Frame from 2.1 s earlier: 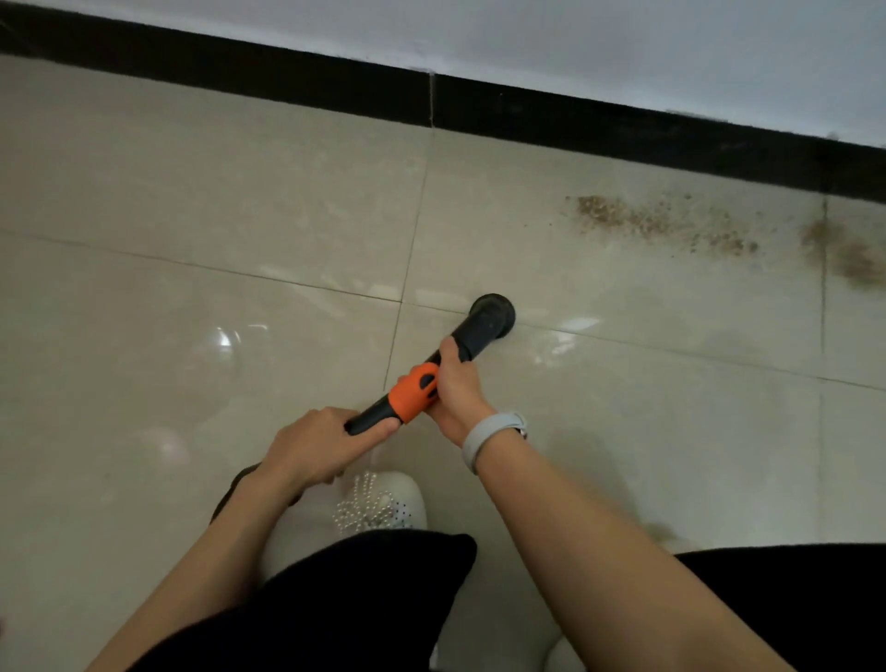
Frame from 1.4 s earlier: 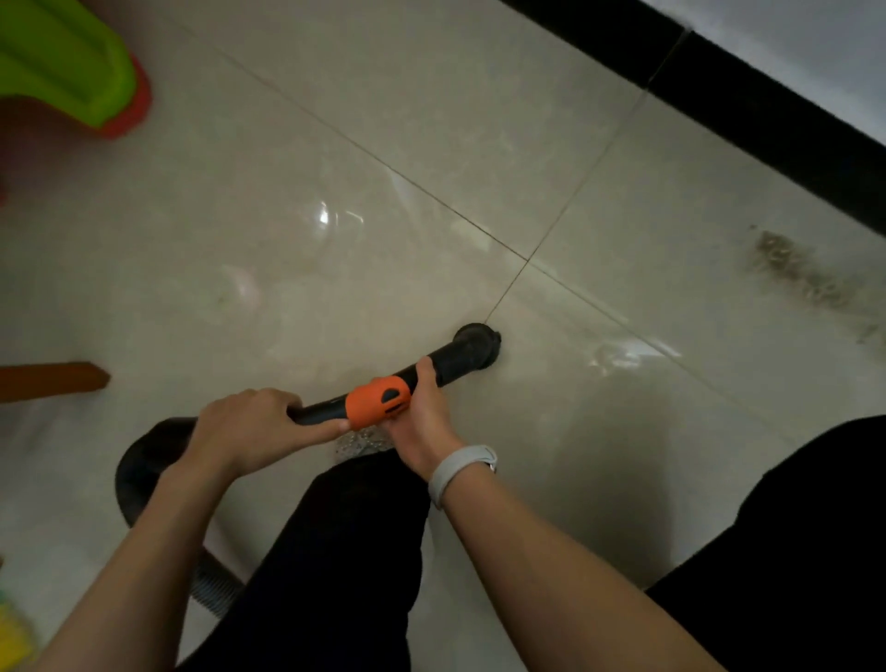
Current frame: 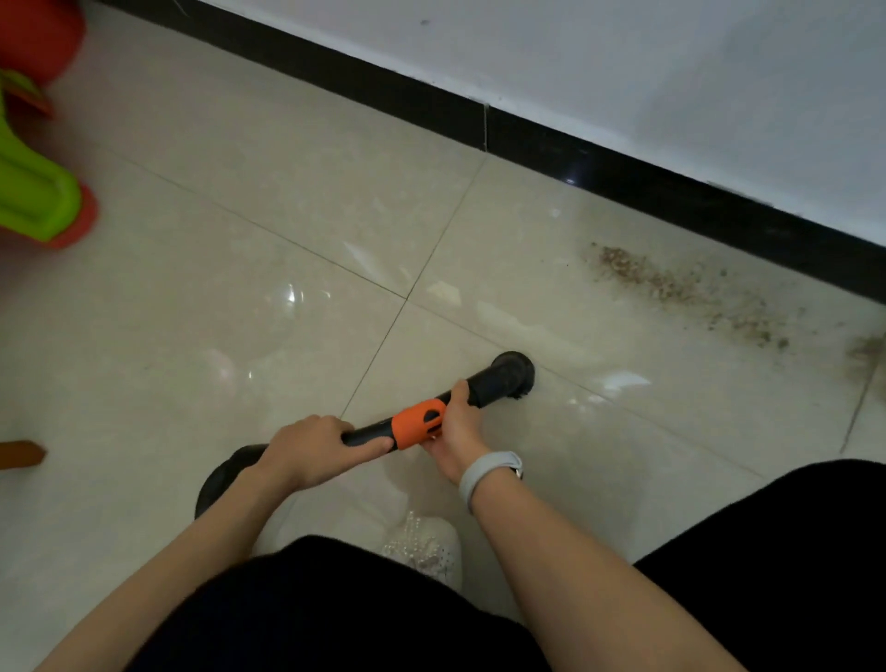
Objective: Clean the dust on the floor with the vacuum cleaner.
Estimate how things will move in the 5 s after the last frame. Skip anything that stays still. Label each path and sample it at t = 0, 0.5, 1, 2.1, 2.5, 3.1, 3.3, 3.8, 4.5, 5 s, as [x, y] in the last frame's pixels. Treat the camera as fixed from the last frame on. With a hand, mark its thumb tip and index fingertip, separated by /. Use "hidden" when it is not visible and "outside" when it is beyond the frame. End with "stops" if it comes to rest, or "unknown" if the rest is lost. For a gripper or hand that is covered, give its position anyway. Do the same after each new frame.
black and orange vacuum wand with hose: [415, 424] [471, 352] [502, 313] [704, 355] [692, 306] [552, 254] [567, 259] [753, 335] [872, 380] [859, 389]
left hand: [391, 438]/[346, 456] [448, 369]/[409, 396] [468, 351]/[446, 355] [645, 426]/[616, 408] [638, 401]/[607, 381] [523, 345]/[499, 351] [542, 354]/[520, 358] [689, 419]/[663, 412] [783, 448]/[741, 429] [766, 458]/[725, 434]
right hand: [455, 382]/[443, 398] [502, 313]/[488, 325] [521, 271]/[512, 291] [674, 337]/[662, 350] [649, 288]/[637, 310] [527, 251]/[529, 269] [542, 257]/[541, 274] [718, 323]/[716, 340] [833, 360]/[817, 374] [822, 367]/[803, 383]

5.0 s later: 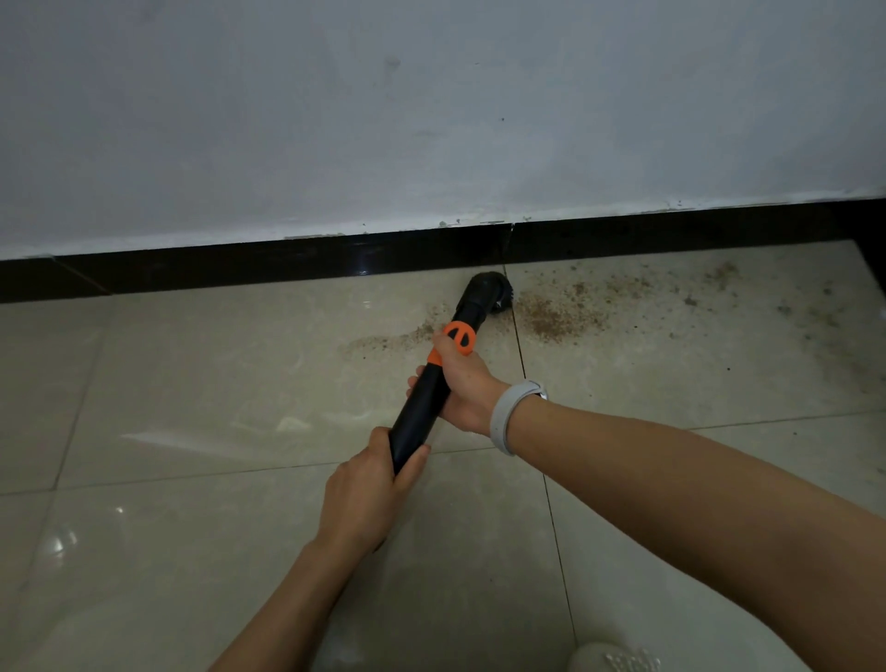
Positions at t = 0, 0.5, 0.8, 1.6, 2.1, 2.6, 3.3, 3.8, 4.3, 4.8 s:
black and orange vacuum wand with hose: [457, 339] [455, 349] [401, 341] [337, 426] [357, 403] [331, 401] [366, 363] [316, 461] [235, 516] [257, 533]
left hand: [424, 439]/[397, 437] [419, 447]/[391, 450] [371, 444]/[343, 451] [305, 553]/[286, 570] [326, 525]/[303, 535] [305, 519]/[283, 537] [337, 471]/[309, 489] [278, 599]/[253, 612] [206, 628]/[183, 666] [241, 633]/[224, 666]
right hand: [427, 337]/[426, 357] [428, 347]/[427, 365] [374, 340]/[373, 361] [307, 428]/[311, 450] [334, 397]/[335, 425] [300, 398]/[304, 427] [343, 359]/[341, 386] [287, 458]/[288, 488] [235, 453]/[264, 462] [255, 469]/[272, 486]

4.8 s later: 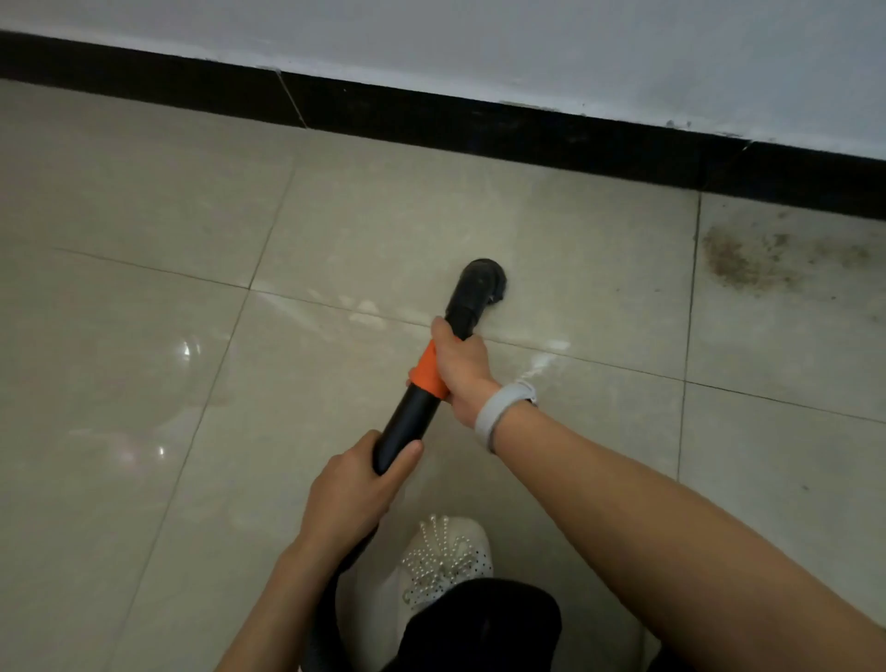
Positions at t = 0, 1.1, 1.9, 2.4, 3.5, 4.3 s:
black and orange vacuum wand with hose: [428, 371] [628, 372] [329, 410] [234, 432] [444, 319] [634, 332]
left hand: [417, 441]/[394, 462] [593, 430]/[548, 421] [324, 443]/[295, 480] [246, 467]/[252, 502] [445, 349]/[432, 387] [627, 349]/[586, 354]
right hand: [428, 319]/[436, 340] [636, 332]/[626, 349] [336, 367]/[334, 385] [424, 394]/[420, 357] [474, 325]/[483, 316] [652, 301]/[641, 314]

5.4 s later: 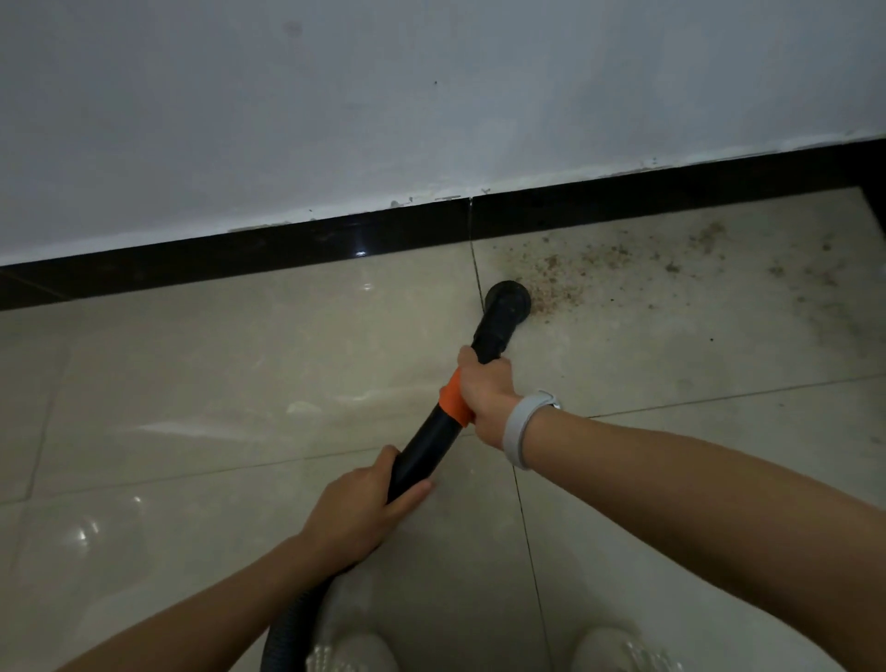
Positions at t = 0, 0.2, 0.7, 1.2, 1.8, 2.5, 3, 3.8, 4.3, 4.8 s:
black and orange vacuum wand with hose: [455, 398] [486, 417] [440, 337] [527, 306] [426, 324] [446, 334] [521, 370] [556, 327] [542, 300] [599, 274]
left hand: [430, 479]/[406, 469] [452, 495]/[422, 485] [418, 400]/[400, 424] [485, 396]/[458, 388] [396, 420]/[369, 417] [409, 437]/[395, 430] [473, 469]/[456, 456] [503, 418]/[480, 405] [502, 393]/[478, 386] [553, 361]/[527, 348]
right hand: [460, 347]/[470, 359] [492, 366]/[502, 379] [436, 303]/[441, 320] [533, 274]/[526, 293] [433, 290]/[429, 308] [440, 305]/[448, 319] [522, 348]/[514, 363] [559, 303]/[544, 324] [546, 277]/[534, 297] [607, 248]/[585, 274]

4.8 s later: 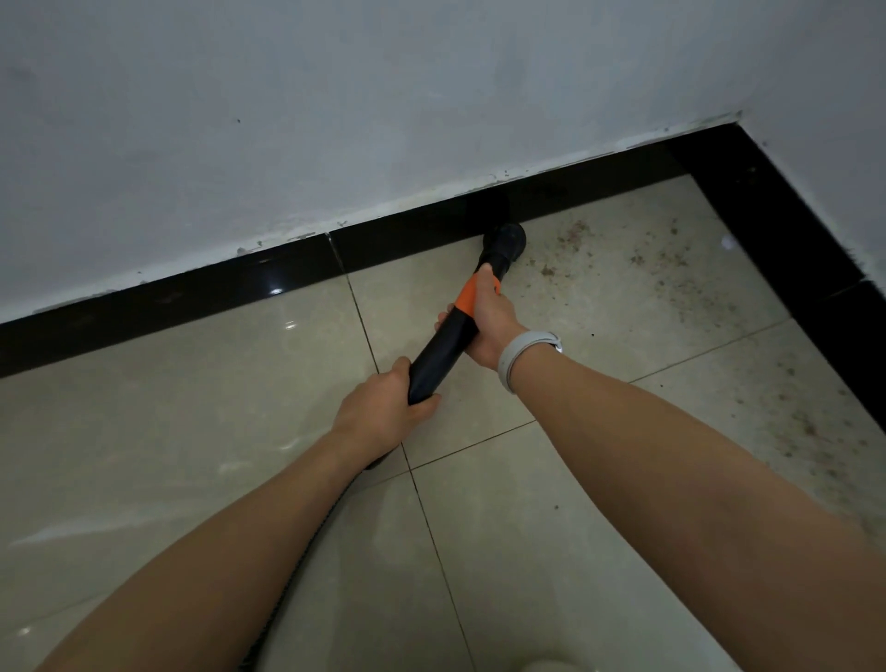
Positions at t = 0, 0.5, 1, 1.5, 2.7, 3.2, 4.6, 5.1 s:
black and orange vacuum wand with hose: [469, 294] [562, 252] [532, 266] [389, 337] [353, 527] [480, 577] [309, 617] outside
left hand: [438, 392]/[410, 384] [528, 336]/[493, 321] [501, 341]/[459, 341] [363, 424]/[329, 436] [322, 611]/[293, 622] [429, 648]/[399, 635] [305, 649]/[294, 601] outside
right hand: [474, 267]/[462, 293] [568, 224]/[545, 252] [541, 238]/[518, 267] [393, 308]/[389, 330] [366, 471]/[369, 484] [498, 525]/[491, 543] [508, 568]/[519, 529] [480, 571]/[492, 506]

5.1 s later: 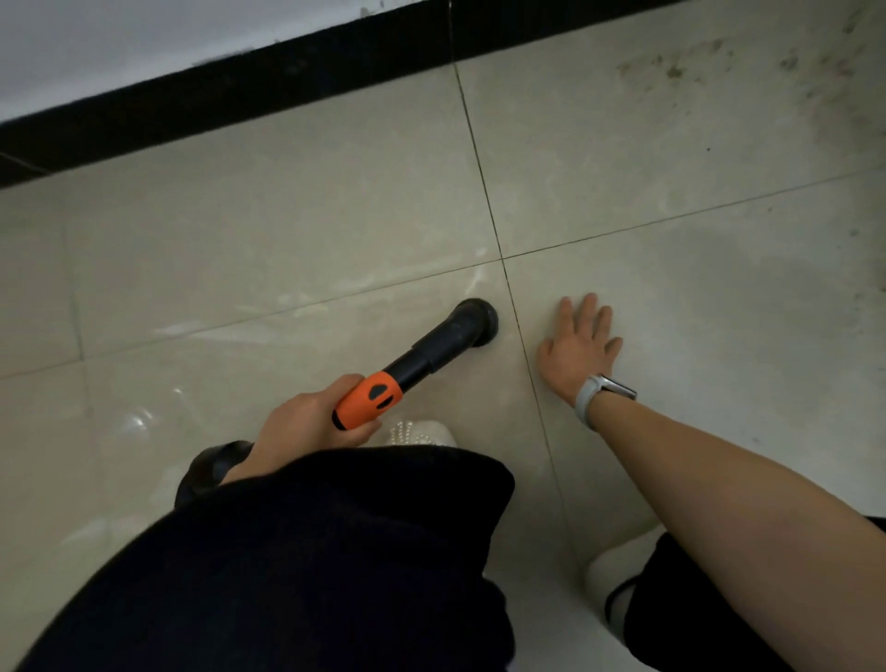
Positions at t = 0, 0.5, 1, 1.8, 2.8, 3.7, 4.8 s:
black and orange vacuum wand with hose: [367, 400] [335, 412] [354, 393] [405, 324] [460, 154] [560, 138] [597, 181]
left hand: [379, 416]/[366, 375] [349, 433]/[338, 390] [363, 413]/[348, 376] [417, 335]/[392, 308] [425, 260]/[396, 256] [520, 210]/[490, 215] [564, 269]/[527, 266]
right hand: [553, 342]/[571, 298] [551, 343]/[568, 297] [541, 344]/[556, 298] [522, 303]/[531, 277] [424, 171]/[440, 178] [534, 124]/[539, 146] [583, 156]/[582, 179]

